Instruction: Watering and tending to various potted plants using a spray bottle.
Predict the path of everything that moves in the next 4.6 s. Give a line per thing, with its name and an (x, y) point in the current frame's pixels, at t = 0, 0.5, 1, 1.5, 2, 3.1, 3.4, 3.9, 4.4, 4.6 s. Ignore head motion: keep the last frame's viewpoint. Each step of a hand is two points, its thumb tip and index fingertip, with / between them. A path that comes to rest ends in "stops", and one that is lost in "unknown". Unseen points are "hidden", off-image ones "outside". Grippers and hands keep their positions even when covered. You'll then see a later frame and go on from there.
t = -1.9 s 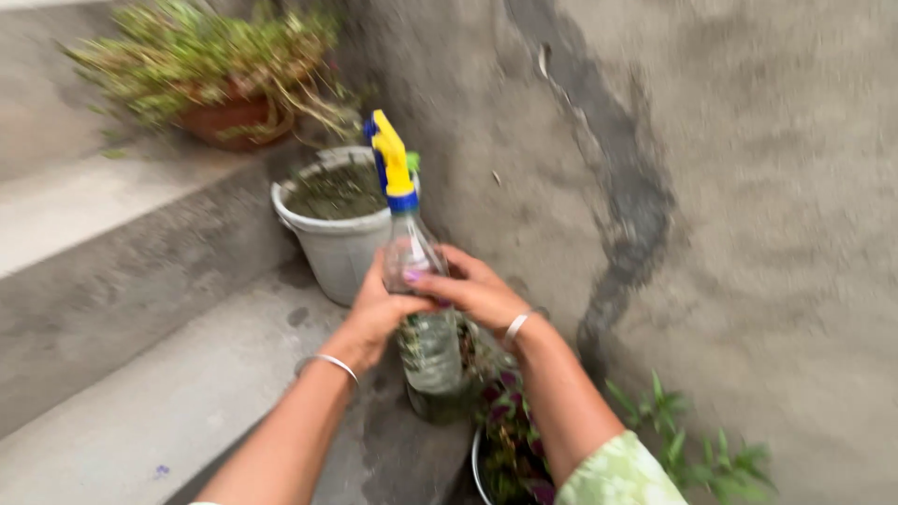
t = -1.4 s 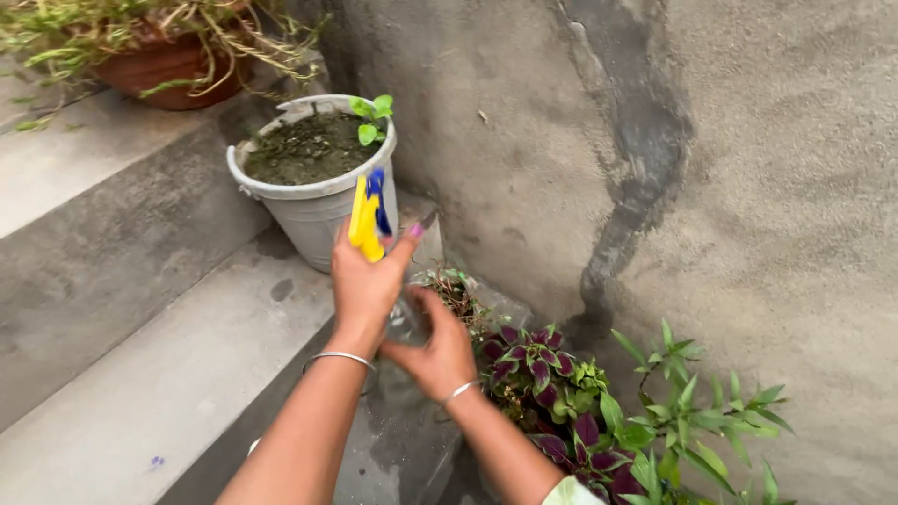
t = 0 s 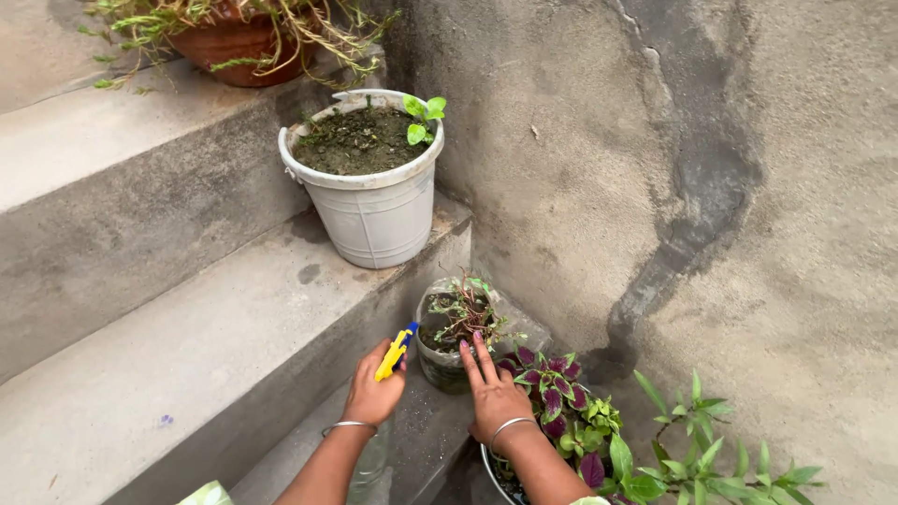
clear spray bottle with yellow and blue nozzle: (379, 414) (384, 394) (403, 417) (401, 439) (403, 448) (403, 452) (408, 453) (412, 452) (411, 453) (424, 458)
left hand: (397, 367)/(400, 357) (403, 348)/(406, 338) (434, 382)/(437, 363) (471, 425)/(477, 403) (473, 451)/(485, 429) (474, 456)/(487, 436) (479, 456)/(496, 437) (483, 459)/(501, 439) (480, 448)/(490, 426) (483, 442)/(493, 417)
right hand: (479, 430)/(465, 339) (493, 410)/(472, 335) (490, 419)/(473, 348) (526, 496)/(554, 445) (572, 473)/(572, 463) (554, 460)/(547, 443) (554, 461)/(547, 442) (558, 458)/(551, 440) (566, 477)/(563, 451) outside/(595, 469)

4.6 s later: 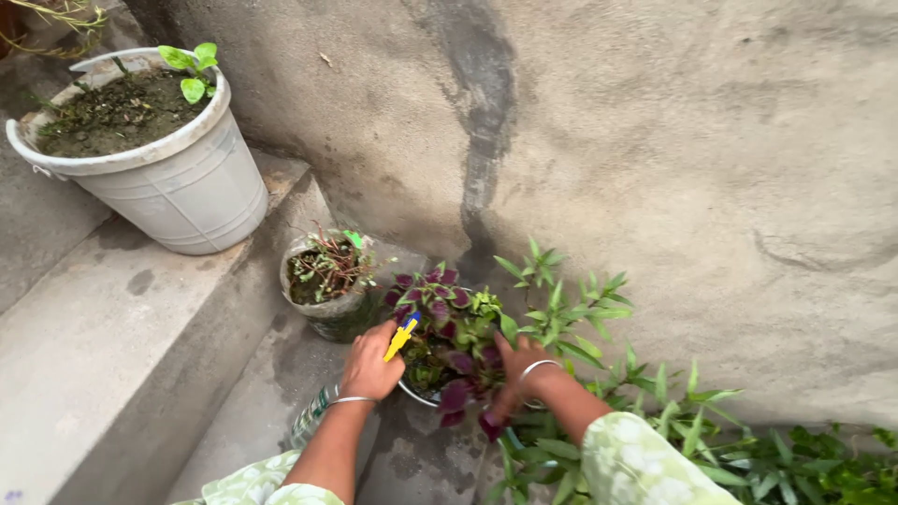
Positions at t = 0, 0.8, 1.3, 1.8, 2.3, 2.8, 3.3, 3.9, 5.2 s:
clear spray bottle with yellow and blue nozzle: (344, 390) (464, 432) (486, 422) (491, 473) (501, 503) outside outside outside outside
left hand: (394, 354)/(397, 331) (484, 394)/(479, 363) (510, 402)/(511, 374) (507, 440)/(510, 419) (511, 470)/(513, 438) (527, 493)/(527, 463) outside outside outside
right hand: (499, 420)/(499, 335) (584, 424)/(591, 360) (630, 375)/(628, 360) (591, 385)/(597, 344) (603, 468)/(599, 346) (602, 427)/(594, 338) (601, 409)/(601, 322) (640, 464)/(633, 348) outside

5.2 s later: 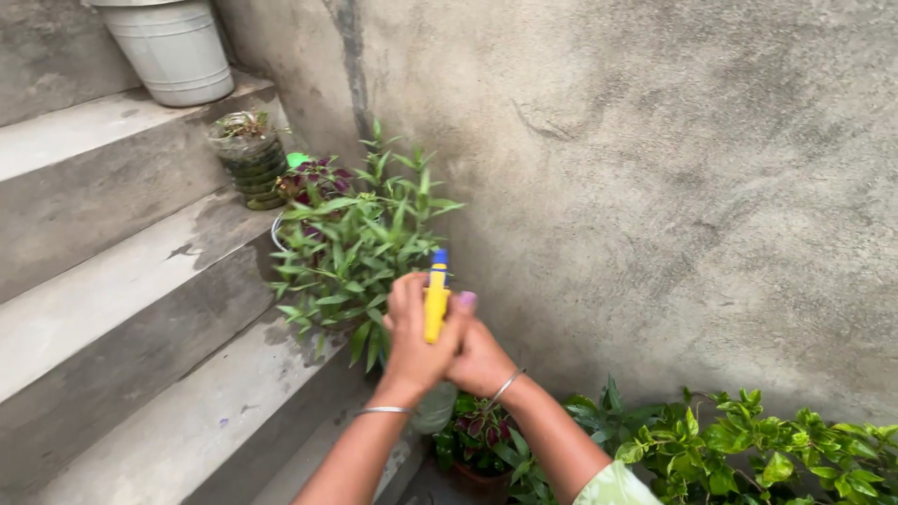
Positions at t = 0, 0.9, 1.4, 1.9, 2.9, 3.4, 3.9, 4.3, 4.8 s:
clear spray bottle with yellow and blue nozzle: (434, 351) (494, 394) (487, 413) (502, 409) (458, 377) (440, 392) (447, 410) (459, 443) (474, 459)
left hand: (466, 308)/(432, 281) (342, 314)/(355, 264) (341, 325)/(343, 266) (348, 322)/(345, 264) (363, 323)/(359, 284) (311, 305)/(307, 288) (329, 306)/(329, 298) (333, 295)/(329, 287) (345, 288)/(341, 281)
right hand: (419, 365)/(416, 301) (468, 373)/(473, 363) (460, 393)/(470, 387) (481, 375)/(489, 377) (421, 341)/(432, 336) (408, 349)/(415, 347) (415, 371)/(432, 375) (419, 390)/(436, 393) (439, 415)/(453, 409)

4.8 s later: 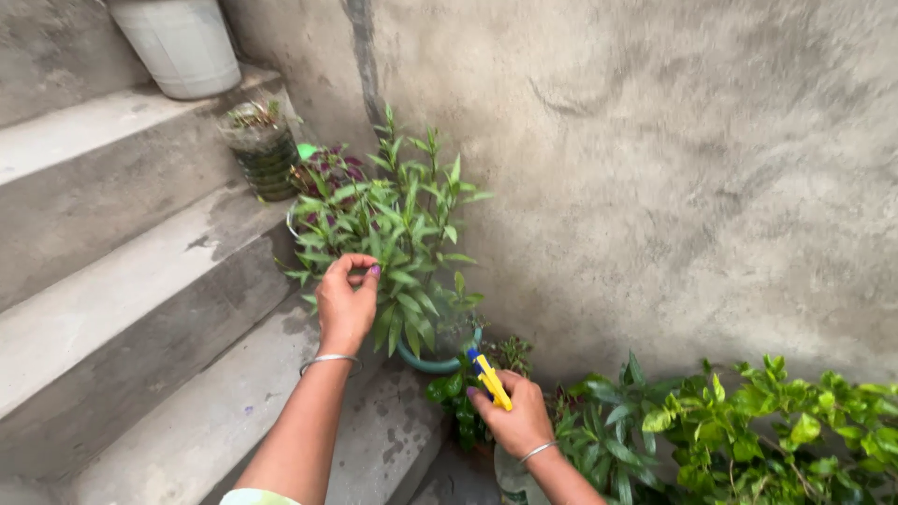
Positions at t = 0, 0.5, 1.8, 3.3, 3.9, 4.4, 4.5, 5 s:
clear spray bottle with yellow and blue nozzle: (508, 435) (536, 471) (546, 486) outside outside outside outside outside
left hand: (374, 271)/(370, 264) (406, 278)/(403, 272) (440, 286)/(428, 281) (444, 393)/(425, 382) (457, 408)/(439, 394) (461, 417)/(439, 405) (476, 421)/(457, 411) (575, 469)/(561, 446)
right hand: (472, 393)/(484, 387) (500, 428)/(514, 428) (515, 461)/(522, 444) outside outside outside outside outside

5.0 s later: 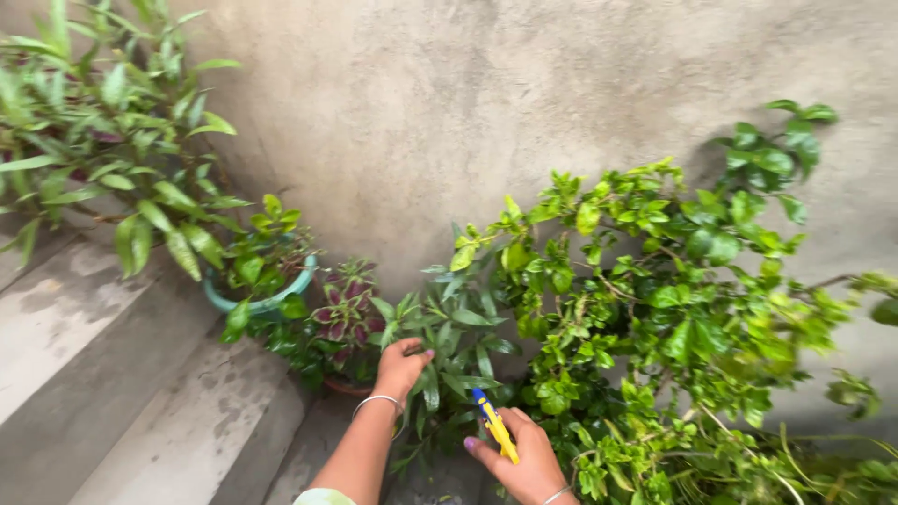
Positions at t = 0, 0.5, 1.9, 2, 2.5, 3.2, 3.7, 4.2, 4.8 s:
clear spray bottle with yellow and blue nozzle: (505, 454) (584, 443) (580, 289) (592, 282) (628, 326) (615, 324) (603, 333) (584, 337) (592, 346)
left hand: (433, 353)/(421, 340) (466, 332)/(449, 321) (590, 268)/(591, 241) (603, 264)/(606, 241) (647, 284)/(647, 268) (654, 274)/(650, 258) (642, 269)/(636, 257) (614, 278)/(604, 268) (619, 296)/(610, 284)
right hand: (471, 441)/(492, 431) (548, 422)/(567, 423) (815, 283)/(797, 253) (867, 225)/(812, 193) (655, 316)/(656, 248) (674, 319)/(681, 242) (677, 325)/(684, 246) stops

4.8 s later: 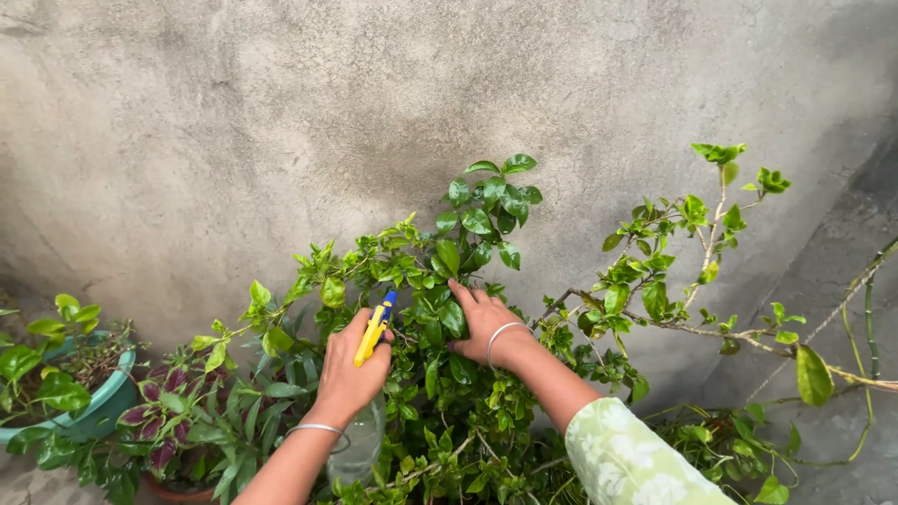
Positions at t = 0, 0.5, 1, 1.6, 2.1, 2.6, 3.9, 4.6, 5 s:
clear spray bottle with yellow and blue nozzle: (363, 390) (355, 406) (335, 432) (299, 461) (287, 491) (311, 478) (369, 477) (365, 485) (375, 487)
left hand: (384, 336)/(378, 326) (375, 354)/(370, 347) (364, 392)/(359, 371) (316, 429)/(318, 412) (311, 455)/(317, 416) (338, 443)/(341, 418) (383, 416)/(382, 394) (384, 428)/(385, 409) (394, 435)/(398, 424)
right hand: (452, 352)/(453, 277) (451, 349)/(451, 275) (446, 349)/(451, 273) (404, 400)/(397, 318) (475, 309)/(472, 318) (469, 342)/(468, 343) (462, 351)/(464, 340) (459, 360)/(460, 349) (457, 357)/(457, 349)

